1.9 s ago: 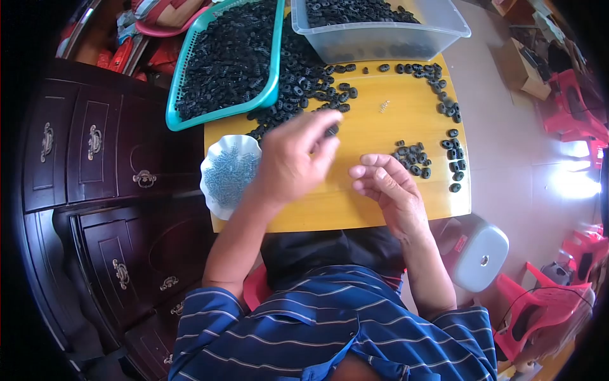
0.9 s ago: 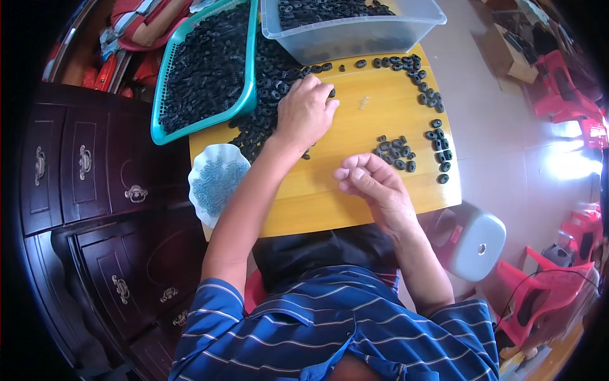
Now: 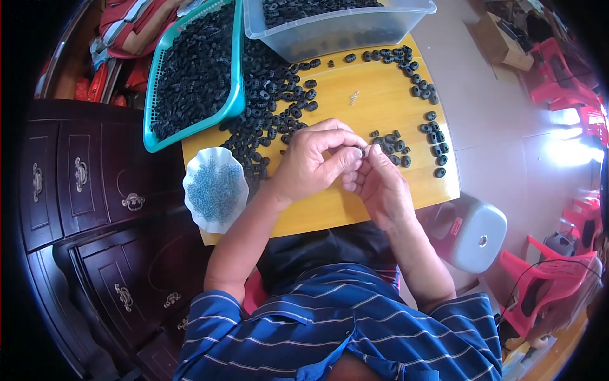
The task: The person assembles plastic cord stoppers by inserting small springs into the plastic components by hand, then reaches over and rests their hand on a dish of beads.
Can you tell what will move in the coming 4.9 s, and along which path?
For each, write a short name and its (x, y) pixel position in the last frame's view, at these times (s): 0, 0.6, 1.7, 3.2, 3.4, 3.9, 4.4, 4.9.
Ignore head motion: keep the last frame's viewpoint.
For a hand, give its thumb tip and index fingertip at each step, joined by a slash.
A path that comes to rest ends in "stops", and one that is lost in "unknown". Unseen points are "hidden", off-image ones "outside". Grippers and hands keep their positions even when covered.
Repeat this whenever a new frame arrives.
black oval stopper housing: (363, 152) (352, 160) (353, 157) (343, 165) (343, 164) (341, 170) (373, 150) (363, 155)
small metal spring: (352, 101) (352, 101) (335, 136) (338, 156) (340, 161) hidden hidden hidden
left hand: (356, 153)/(361, 146) (351, 115)/(344, 106) (327, 137)/(327, 133) (333, 153)/(336, 147) (335, 161)/(340, 150) (328, 176)/(327, 159) (349, 183)/(348, 171) (317, 128)/(313, 128)
right hand: (376, 149)/(356, 151) (359, 158)/(345, 153) (360, 157)/(351, 151) (345, 170)/(341, 159) (346, 169)/(341, 160) (346, 173)/(338, 166) (377, 154)/(370, 144) (367, 160)/(361, 151)

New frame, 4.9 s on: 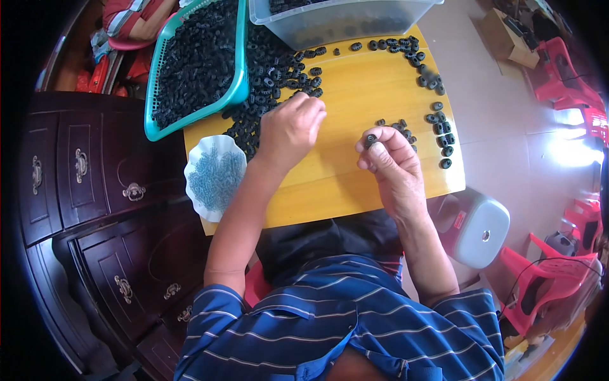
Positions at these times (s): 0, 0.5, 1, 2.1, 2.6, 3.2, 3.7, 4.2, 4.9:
black oval stopper housing: (370, 141) (367, 143) (365, 145) (354, 149) (352, 152) (349, 156) (350, 151) (355, 147) hidden
small black stopper plunger: (336, 51) (336, 51) hidden (344, 147) (347, 148) hidden hidden hidden hidden
left hand: (323, 115)/(318, 115) (308, 91)/(308, 86) (340, 56)/(339, 48) (339, 143)/(344, 143) (344, 147)/(346, 145) (341, 154)/(341, 149) (343, 155)/(343, 144) (354, 163)/(348, 125) (351, 159)/(352, 140)
right hand: (375, 146)/(368, 137) (372, 147)/(363, 137) (370, 149)/(360, 141) (358, 154)/(352, 146) (352, 157)/(352, 151) (348, 163)/(348, 158) (351, 161)/(351, 155) (362, 150)/(355, 147) (361, 152)/(357, 154)

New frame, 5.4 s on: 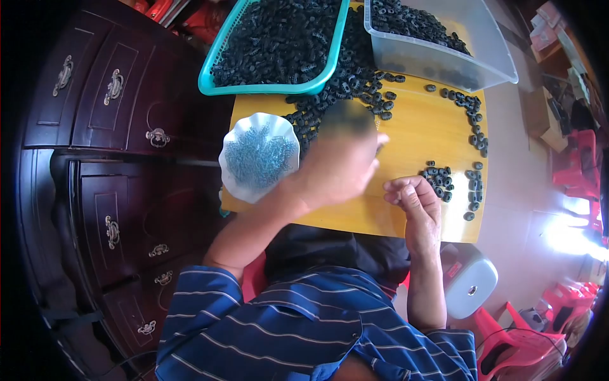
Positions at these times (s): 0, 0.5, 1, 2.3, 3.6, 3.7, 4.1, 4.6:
black oval stopper housing: hidden hidden hidden hidden (418, 173) (418, 174) (410, 176) (376, 180)
left hand: (371, 159)/(382, 139) (291, 62)/(294, 38) (313, 62)/(294, 43) (394, 132)/(390, 130) (371, 185)/(369, 184) (372, 185)/(370, 184) (369, 185)/(369, 182) (355, 181)/(356, 176)
right hand: (407, 185)/(396, 185) (391, 194)/(388, 189) (389, 195)/(385, 192) (393, 191)/(393, 186) (418, 179)/(422, 170) (417, 180)/(422, 171) (403, 179)/(410, 174) (384, 179)/(382, 174)

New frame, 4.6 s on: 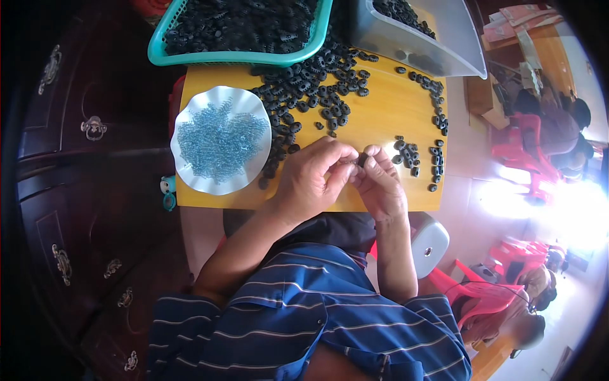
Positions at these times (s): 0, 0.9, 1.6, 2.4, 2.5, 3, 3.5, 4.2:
black oval stopper housing: (363, 159) (351, 178) (335, 174) (330, 172) (331, 173) (338, 172) (341, 178) (340, 177)
small black stopper plunger: (319, 125) (319, 125) (319, 125) (337, 123) (347, 129) (355, 171) (349, 176) hidden
left hand: (347, 162)/(350, 157) (345, 184)/(346, 173) (336, 180)/(334, 172) (333, 177)/(329, 168) (334, 177)/(330, 168) (335, 177)/(338, 167) (338, 182)/(339, 176) (334, 180)/(334, 176)
right hand: (372, 159)/(368, 153) (360, 177)/(350, 173) (341, 147)/(337, 152) (341, 126)/(346, 120) (349, 132)/(354, 127) (362, 171)/(358, 164) (354, 178)/(349, 172) (342, 179)/(346, 177)

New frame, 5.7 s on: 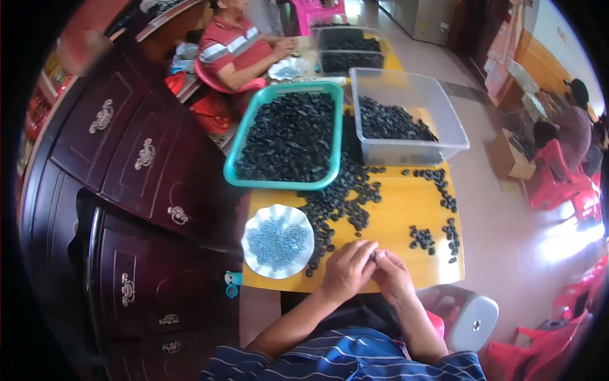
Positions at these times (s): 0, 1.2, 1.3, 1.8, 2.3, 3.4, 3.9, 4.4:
black oval stopper housing: (374, 254) (365, 261) (362, 260) hidden hidden hidden hidden hidden
left hand: (374, 259)/(375, 242) (374, 263)/(373, 253) (371, 262)/(370, 250) (364, 278)/(363, 274) (377, 301)/(380, 296) (380, 300)/(386, 293) (381, 304)/(383, 301) (377, 298)/(380, 298)
right hand: (382, 254)/(373, 256) (374, 255)/(361, 262) (368, 255)/(357, 260) (334, 170)/(339, 171) (261, 233)/(254, 213) (253, 256)/(245, 246) (253, 253)/(246, 244) (248, 249)/(246, 245)

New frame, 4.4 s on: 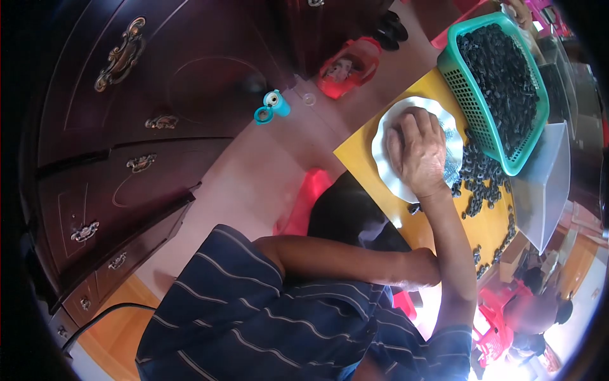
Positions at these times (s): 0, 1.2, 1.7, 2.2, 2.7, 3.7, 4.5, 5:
left hand: (424, 276)/(424, 277) (429, 266)/(429, 265) (434, 272)/(435, 270) (425, 270)/(433, 264) stops
right hand: (396, 131)/(400, 124) (384, 114)/(398, 119) (414, 115)/(418, 124) (456, 131)/(441, 136) (485, 163)/(464, 172) (511, 224)/(505, 228) (522, 228)/(514, 225) (509, 221)/(510, 222)

